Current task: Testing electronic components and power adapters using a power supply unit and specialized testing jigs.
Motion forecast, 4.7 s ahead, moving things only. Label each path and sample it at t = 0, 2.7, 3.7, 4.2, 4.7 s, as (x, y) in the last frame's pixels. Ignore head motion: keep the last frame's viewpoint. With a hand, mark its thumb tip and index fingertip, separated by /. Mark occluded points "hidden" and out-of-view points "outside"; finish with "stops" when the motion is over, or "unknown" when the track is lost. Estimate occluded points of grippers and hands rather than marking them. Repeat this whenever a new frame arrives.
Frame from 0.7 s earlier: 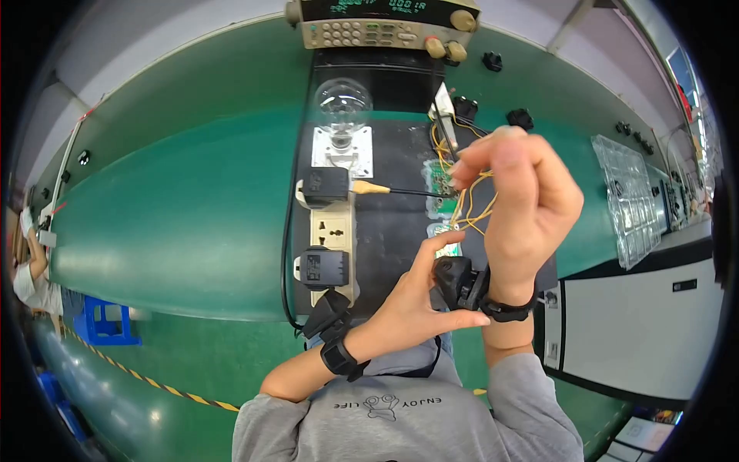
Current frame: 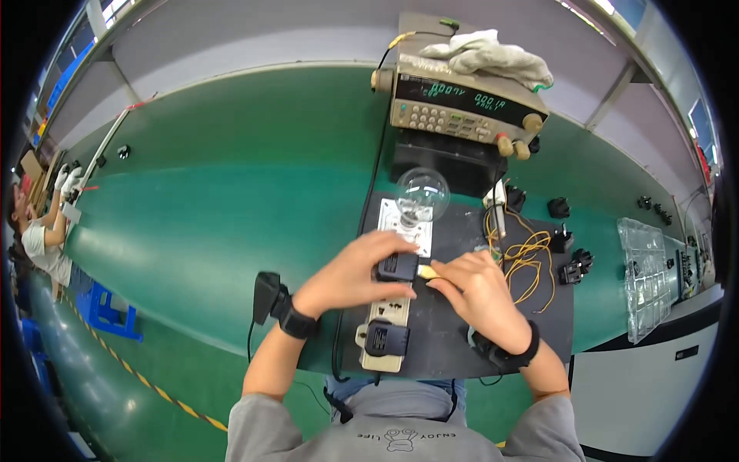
black power adapter: (397, 267) (396, 264) (426, 300) (307, 143) (291, 133)
test cable with yellow USB plug: (428, 273) hidden (419, 342) stops
left hand: (409, 295)/(417, 248) (402, 286)/(405, 242) (424, 325)/(429, 276) (307, 151)/(287, 140) (294, 131)/(260, 126)

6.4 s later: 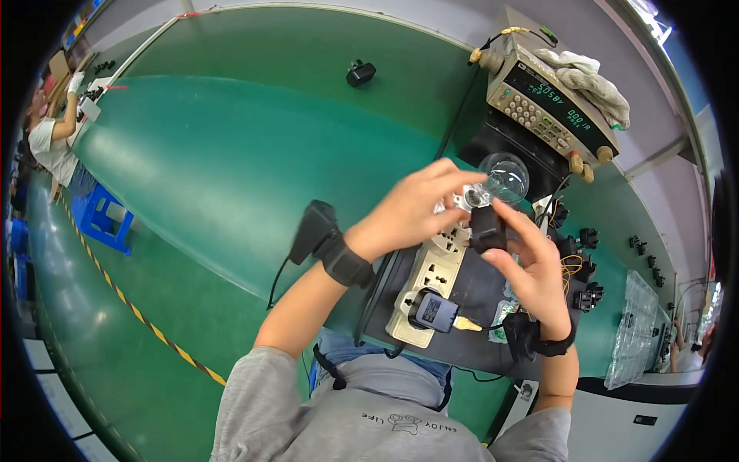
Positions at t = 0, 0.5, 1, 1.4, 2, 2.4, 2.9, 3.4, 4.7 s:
black power adapter: (434, 311) (434, 311) (434, 311) (442, 323) (468, 259) (453, 162) (420, 102) (375, 85) (375, 85)
black power adapter: (487, 229) (458, 238) (462, 243) stops
black power adapter: hidden hidden (585, 300) (585, 300) (585, 300) (585, 300) (573, 298) (538, 299) (435, 322)
test cable with yellow USB plug: (465, 323) (465, 323) (465, 325) (495, 255) (488, 261) (485, 261) (485, 261) (485, 261) (497, 268)
left hand: (462, 212)/(483, 179) (445, 179)/(447, 167) (424, 338)/(450, 284) (431, 345)/(453, 309) (439, 287)/(455, 242) (419, 164)/(413, 131) (413, 110)/(389, 79) (389, 147)/(370, 125) (452, 271)/(468, 236)
right hand: (489, 255)/(495, 201) (460, 263)/(458, 221) (468, 339)/(471, 313) (499, 271)/(501, 257) (489, 275)/(491, 258) (553, 284)/(562, 253) (565, 314)/(582, 287) (534, 318)/(560, 283) (493, 285)/(498, 268)

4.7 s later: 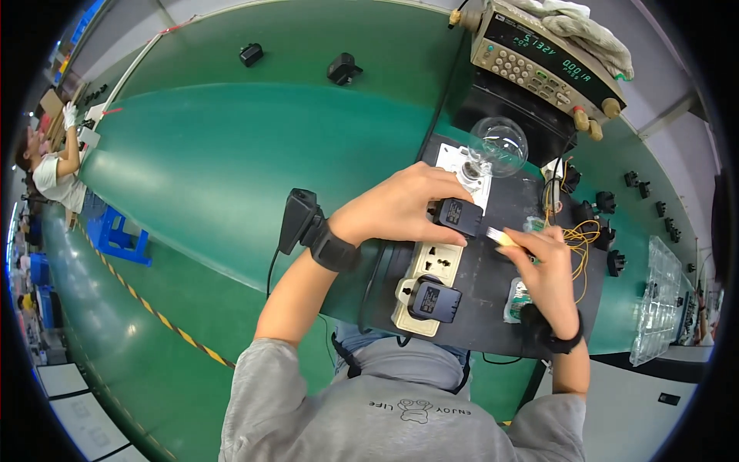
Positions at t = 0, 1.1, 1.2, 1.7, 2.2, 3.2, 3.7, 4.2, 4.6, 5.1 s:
black power adapter: (460, 216) (500, 265) (498, 268) (365, 112) (314, 51) stops
black power adapter: (435, 300) (435, 300) (435, 300) (435, 300) (435, 300) (435, 300) (433, 299) (466, 277) (413, 120) (382, 67)
black power adapter: (615, 262) (615, 262) (615, 262) (615, 262) (603, 246) (446, 220) (461, 216) stops
test cable with yellow USB plug: (505, 239) (468, 310) (468, 310) (469, 312) (469, 312) (469, 312) (487, 305) (494, 232) stops
left hand: (454, 246)/(468, 207) (490, 298)/(514, 249) (487, 299)/(512, 249) (386, 118)/(364, 99) (392, 79)/(356, 57) (405, 126)/(396, 118) (425, 325)/(440, 283) (426, 312)/(429, 245) (404, 131)/(386, 111) (377, 79)/(338, 55)
right hand: (502, 258)/(506, 239) (465, 324)/(476, 310) (464, 323)/(475, 310) (612, 275)/(626, 256) (596, 265)/(623, 224) (457, 240)/(449, 197) (500, 313)/(500, 299) (499, 244)/(499, 230) (529, 243)/(537, 217) (590, 250)/(610, 219)

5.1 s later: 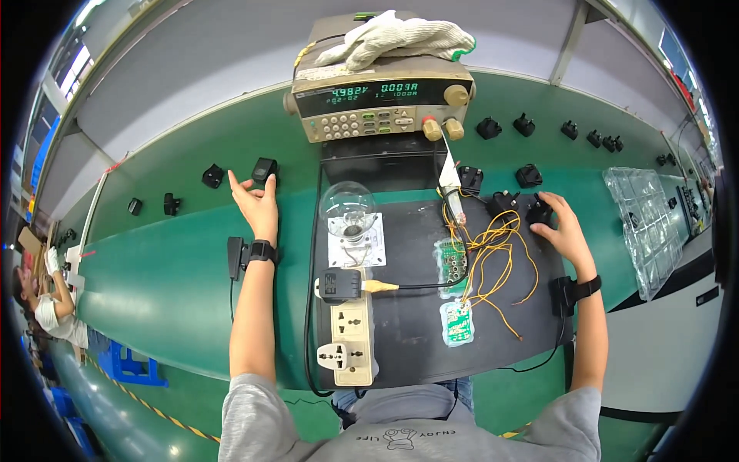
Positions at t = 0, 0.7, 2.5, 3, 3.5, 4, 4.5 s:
black power adapter: (264, 171) (195, 205) stops
black power adapter: (341, 284) (341, 284) (323, 294) (316, 319) (261, 222) (266, 174) (216, 176)
black power adapter: (539, 213) (429, 311) (346, 359) stops
black power adapter: (470, 179) (470, 179) (470, 179) (470, 179) (470, 179) (478, 190) (381, 261)
test cable with yellow USB plug: (378, 286) (378, 286) (371, 288) (383, 356) stops
left hand: (272, 179)/(235, 172) (274, 212)/(250, 206) (354, 304)/(353, 264) (374, 325)/(365, 276) (283, 229)/(257, 211) (280, 184)/(253, 173) (303, 219)/(282, 205)
right hand: (536, 231)/(542, 190) (428, 346)/(410, 283) (395, 293)/(394, 270) (402, 361)/(392, 350) (496, 185)/(486, 163) (487, 205)/(476, 176) (397, 285)/(370, 237)

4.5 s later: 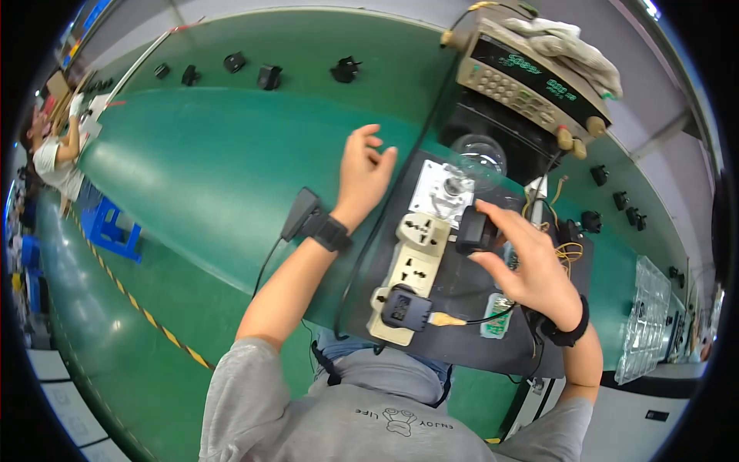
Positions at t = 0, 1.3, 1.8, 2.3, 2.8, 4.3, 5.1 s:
black power adapter: (406, 310) (408, 319) (405, 308) (345, 308) (368, 91) (313, 44) (313, 44)
black power adapter: (475, 230) (432, 230) (432, 230) (432, 230) (432, 230) (423, 234) (420, 230)
black power adapter: hidden hidden hidden hidden (571, 192) (386, 317) (386, 317)
test cable with yellow USB plug: (446, 320) (474, 260) (461, 241) (471, 243) (471, 243) (456, 247) (453, 242)
left hand: (390, 151)/(374, 128) (391, 341)/(403, 297) (384, 342)/(393, 293) (332, 326)/(333, 266) (372, 106)/(338, 80) (430, 269)/(446, 228) (425, 263)/(441, 223)
right hand: (480, 259)/(484, 203) (481, 270)/(482, 254) (458, 258)/(460, 240) (547, 169)/(552, 143) (570, 198)/(583, 169) (465, 256)/(469, 244) (462, 254)/(467, 243)

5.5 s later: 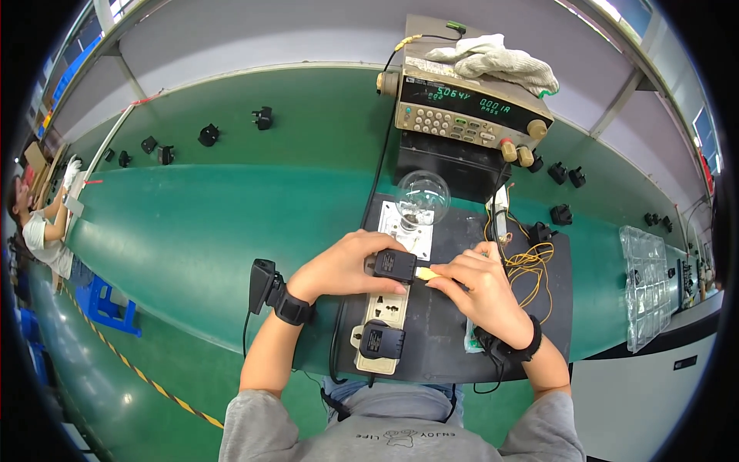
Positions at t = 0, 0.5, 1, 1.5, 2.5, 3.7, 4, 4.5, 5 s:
black power adapter: (395, 266) (428, 301) (422, 305) (305, 150) (261, 128) stops
black power adapter: (561, 215) (561, 215) (561, 215) (561, 215) (561, 215) (561, 215) (561, 215) (577, 208) (473, 244)
bunch of black power adapters: (558, 172) (558, 172) (558, 172) (555, 173) (551, 174) (559, 213) (561, 229) stops
test cable with yellow USB plug: (426, 274) (422, 345) (411, 346) (424, 338) stops
left hand: (399, 294)/(405, 254) (431, 331)/(440, 275) (431, 331)/(442, 281) (330, 149)/(309, 133) (309, 140)/(276, 129) (309, 139)/(279, 128) (309, 141)/(281, 130) (307, 139)/(279, 133) (318, 180)/(306, 170)
right hand: (437, 284)/(441, 273) (433, 353)/(435, 341) (414, 358)/(419, 343) (511, 175)/(515, 133) (537, 207)/(544, 188) (540, 211)/(547, 206) (563, 189)/(569, 190) (573, 224)/(578, 203) (480, 236)/(454, 233)

